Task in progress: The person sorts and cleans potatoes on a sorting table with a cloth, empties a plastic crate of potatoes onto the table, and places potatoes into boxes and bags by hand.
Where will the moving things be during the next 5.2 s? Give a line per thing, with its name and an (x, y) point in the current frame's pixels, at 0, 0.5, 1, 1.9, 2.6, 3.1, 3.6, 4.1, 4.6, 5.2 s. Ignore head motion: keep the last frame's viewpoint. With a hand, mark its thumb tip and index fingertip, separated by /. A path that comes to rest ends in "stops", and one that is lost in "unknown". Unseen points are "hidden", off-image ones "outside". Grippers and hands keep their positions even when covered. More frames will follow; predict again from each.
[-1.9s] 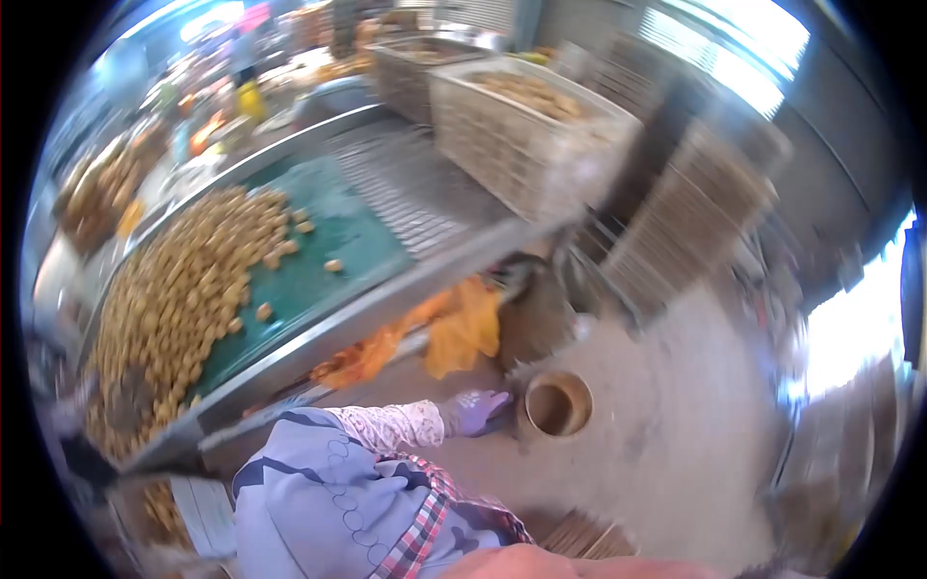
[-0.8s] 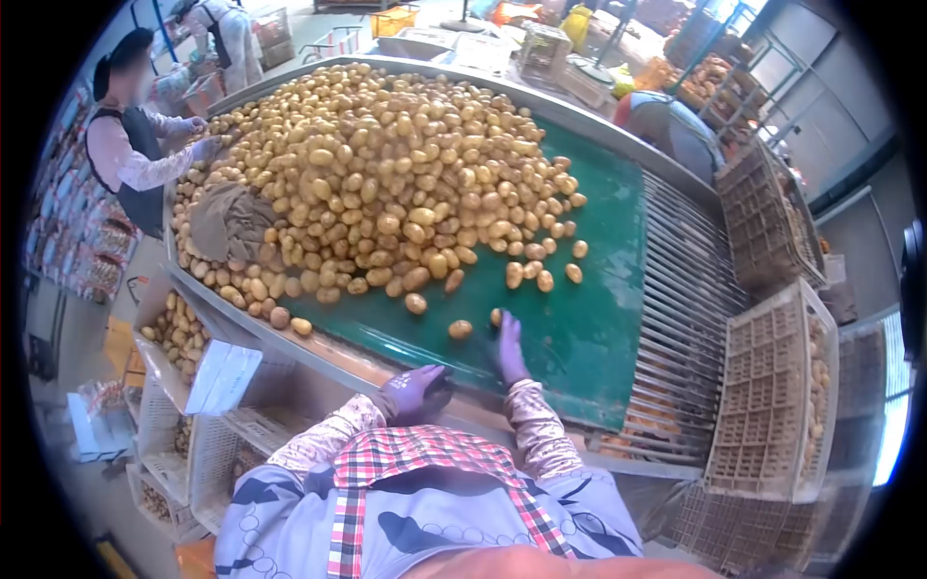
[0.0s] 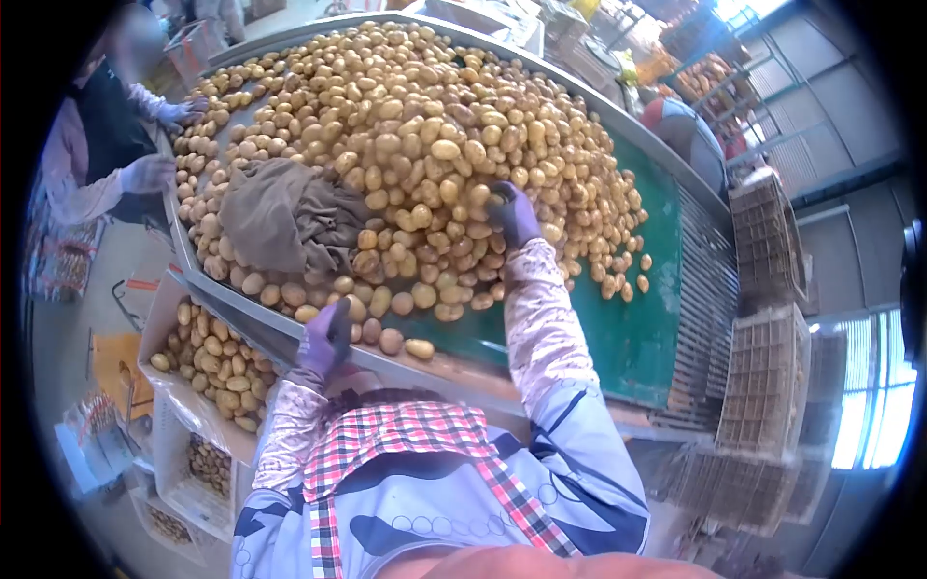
handful of potatoes: hidden (371, 319) (419, 313) (436, 250) (365, 279) (338, 291) (339, 275) (342, 274) (300, 303) (225, 383)
left hand: (351, 319)/(349, 300) (385, 330)/(385, 299) (434, 309)/(442, 284) (452, 259)/(459, 238) (351, 250)/(373, 250) (345, 273)/(347, 267) (348, 266)/(340, 254) (333, 231)/(356, 236) (294, 288)/(305, 259) (203, 381)/(210, 354)
right hand: (489, 206)/(493, 190) (473, 278)/(481, 251) (475, 258)/(476, 251) (517, 155)/(526, 137) (499, 207)/(509, 192) (457, 106)/(472, 95) (450, 85)/(453, 72) (483, 117)/(484, 99) (324, 279)/(314, 220) (314, 284)/(308, 265)

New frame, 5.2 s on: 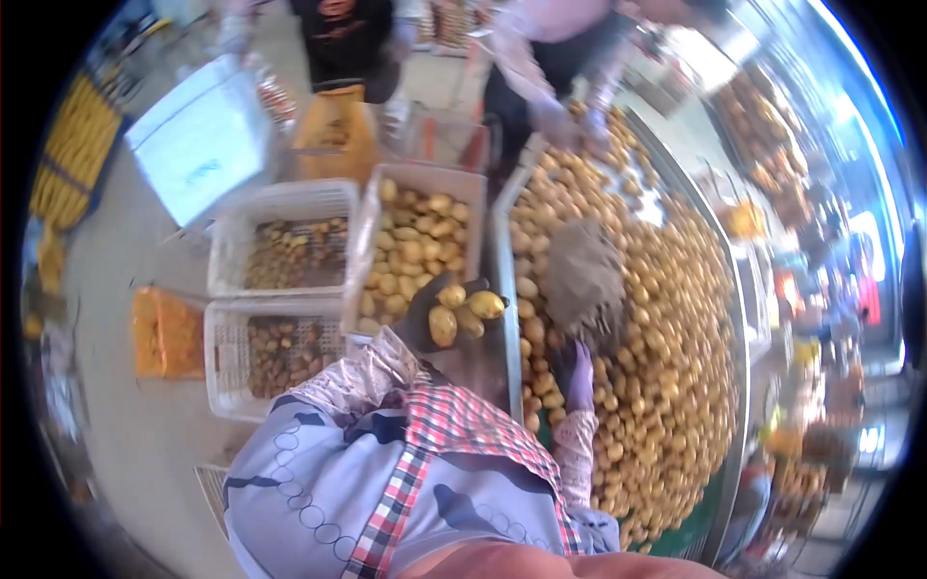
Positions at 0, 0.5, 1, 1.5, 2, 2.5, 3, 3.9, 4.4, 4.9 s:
cardboard box full of potatoes: (416, 249) (416, 249) (416, 249) (416, 249) (418, 265) (397, 175) (441, 61) (387, 7) hidden hidden
empty plastic-lined cardboard box: (203, 142) (203, 142) (203, 142) (203, 142) (203, 142) (203, 142) (203, 142) (256, 280) (268, 336) (414, 224)
handful of potatoes: (461, 311) (369, 236) (354, 146) hidden hidden hidden hidden hidden hidden hidden
left hand: (451, 286)/(481, 287) (341, 221)/(371, 213) (336, 137)/(353, 129) (380, 156)/(366, 149) (353, 311)/(339, 312) (304, 220)/(297, 211) (363, 40)/(359, 36) (222, 413)/(199, 427) (208, 349)/(215, 355) (336, 215)/(325, 216)
right hand: (561, 351)/(572, 338) (558, 338)/(567, 329) (523, 325)/(535, 306) (465, 334)/(471, 331) (458, 323)/(467, 326) (483, 246)/(489, 242) (527, 81)/(517, 73) (349, 272)/(350, 264) (299, 321)/(317, 312) (481, 200)/(508, 182)

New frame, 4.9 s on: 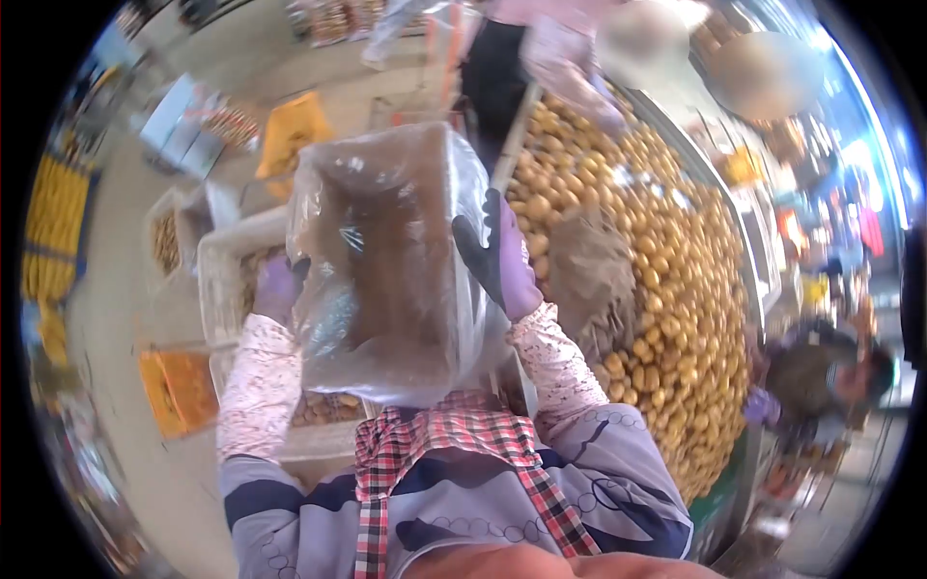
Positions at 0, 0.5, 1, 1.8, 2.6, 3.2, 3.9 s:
brown cloth: (591, 282) (597, 277) (625, 328) (663, 301) (651, 330) (659, 308) (694, 360)
empty plastic-lined cardboard box: (388, 263) (409, 267) (423, 219) stops
left hand: (306, 256)/(296, 257) (374, 215)/(358, 183) (584, 275)/(606, 251) (705, 283)/(707, 259) (650, 382)/(674, 370) (692, 279)/(699, 255) (675, 338)/(696, 315)
right hand: (460, 224)/(488, 196) (614, 322)/(642, 316) (689, 363)/(694, 354) (699, 280)/(711, 273) (669, 404)/(687, 395) (705, 313)/(710, 298) (716, 402)/(737, 391)

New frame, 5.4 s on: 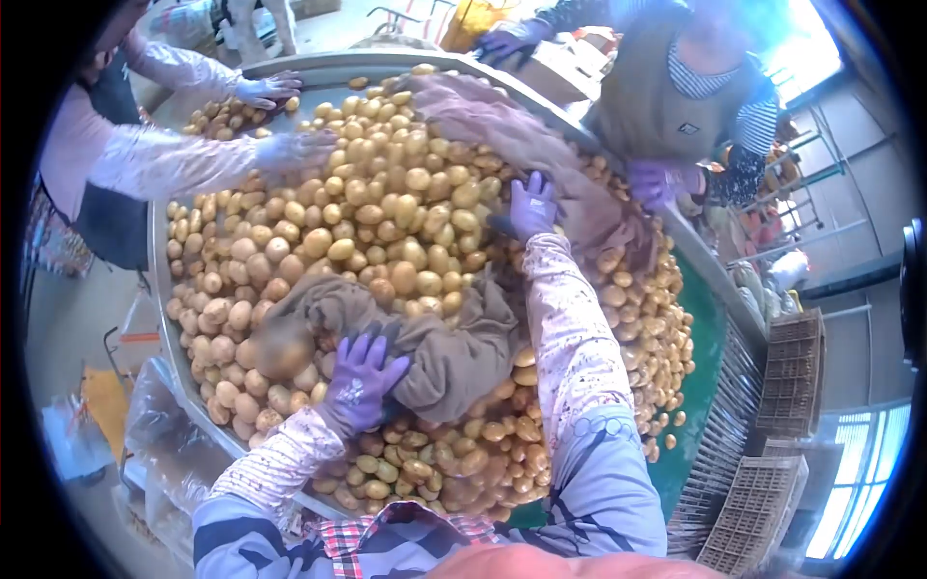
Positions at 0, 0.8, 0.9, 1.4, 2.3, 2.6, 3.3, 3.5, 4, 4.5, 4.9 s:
brown cloth: (427, 347) (380, 342) stops
smooth yellow potato: hidden hidden hidden hidden (387, 421) (354, 441) (298, 455) (281, 462) (198, 533) hidden hidden
oval blemished potato: hidden hidden hidden hidden (499, 380) (452, 395) (420, 364) (429, 361) (446, 355) (440, 396) (318, 501)
left hand: (393, 400)/(404, 360) (372, 396)/(385, 360) (367, 330)/(370, 291) (409, 253)/(407, 250) (394, 448)/(384, 402) (362, 468)/(345, 407) (320, 481)/(298, 423) (306, 477)/(274, 439) (185, 526)/(191, 520) (164, 446)/(174, 433) (349, 513)/(328, 470)
right hand: (499, 198)/(510, 185) (498, 200)/(504, 203) (482, 212)/(488, 199) (463, 232)/(464, 213) (503, 343)/(479, 329) (446, 406)/(447, 394) (413, 370)/(428, 346) (414, 288)/(422, 279) (441, 368)/(442, 365) (431, 404)/(429, 380) (377, 506)/(372, 460)

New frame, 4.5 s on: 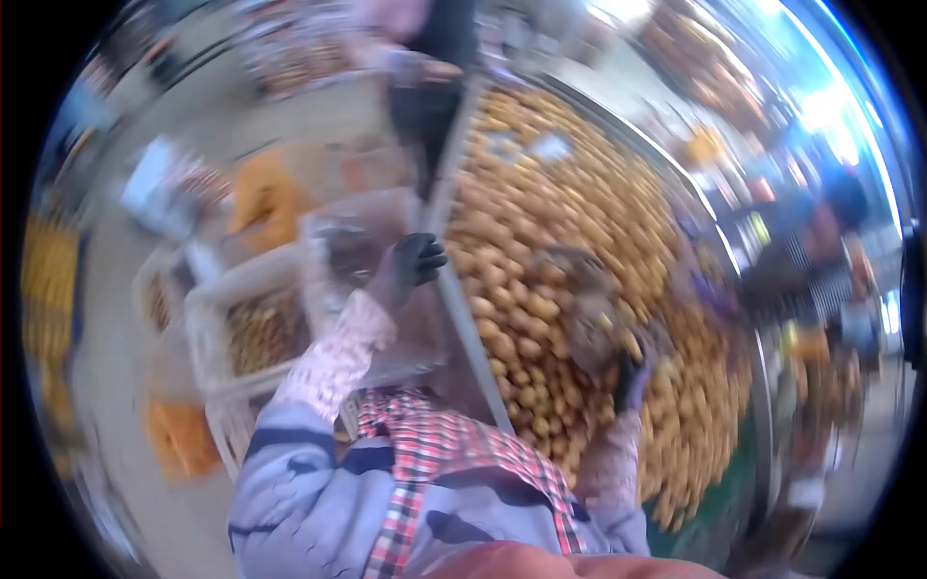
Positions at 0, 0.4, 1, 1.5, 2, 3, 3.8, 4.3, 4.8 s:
brown cloth: (591, 311) (591, 311) (591, 311) (611, 344) (597, 289) (608, 312) (593, 294) (592, 318) (589, 318)
oval blemished potato: (632, 347) (578, 338) (609, 334) (575, 331) (578, 285) (525, 277) (303, 383) (267, 323) (256, 240)
knobbly potato: hidden (607, 384) (582, 343) (555, 346) (538, 331) (502, 299) (315, 409) (273, 351) (243, 221)
left hand: (420, 237)/(430, 239) (591, 357)/(600, 324) (591, 320)/(612, 316) (568, 347)/(584, 312) (578, 276)/(576, 294) (505, 264)/(520, 279) (309, 391)/(314, 380) (271, 335)/(278, 328) (255, 238)/(254, 232)
right hand: (625, 348)/(630, 336) (627, 352)/(630, 332) (643, 341)/(662, 327) (653, 390)/(646, 389) (610, 303)/(638, 288) (606, 384)/(624, 371) (579, 361)/(594, 336) (576, 379)/(582, 379) (573, 369)/(579, 370)

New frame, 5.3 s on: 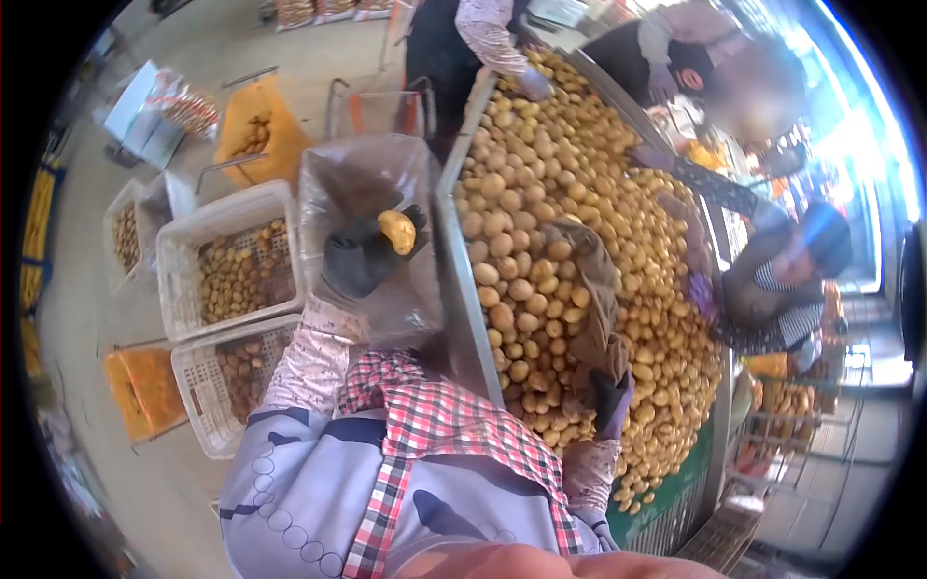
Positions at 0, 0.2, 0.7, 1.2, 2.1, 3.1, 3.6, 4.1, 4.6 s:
brown cloth: (597, 318) (616, 342) (596, 288) (601, 293) (634, 379) (637, 334) (628, 386) (644, 340) (641, 366)
oval blemished potato: (397, 230) (480, 240) (514, 293) (261, 333) hidden hidden hidden hidden hidden
left hand: (368, 218)/(395, 201) (466, 235)/(481, 221) (517, 310)/(522, 280) (262, 333)/(256, 317) (602, 335)/(616, 314) (610, 346)/(623, 314) (611, 382)/(635, 357) (670, 319)/(665, 305) (611, 328)/(619, 314)
right hand: (595, 373)/(610, 356) (654, 401)/(672, 391) (637, 302)/(645, 300) (621, 321)/(627, 314) (667, 394)/(683, 398) (618, 347)/(625, 344) (628, 400)/(652, 409) (664, 344)/(673, 337) (662, 380)/(659, 373)

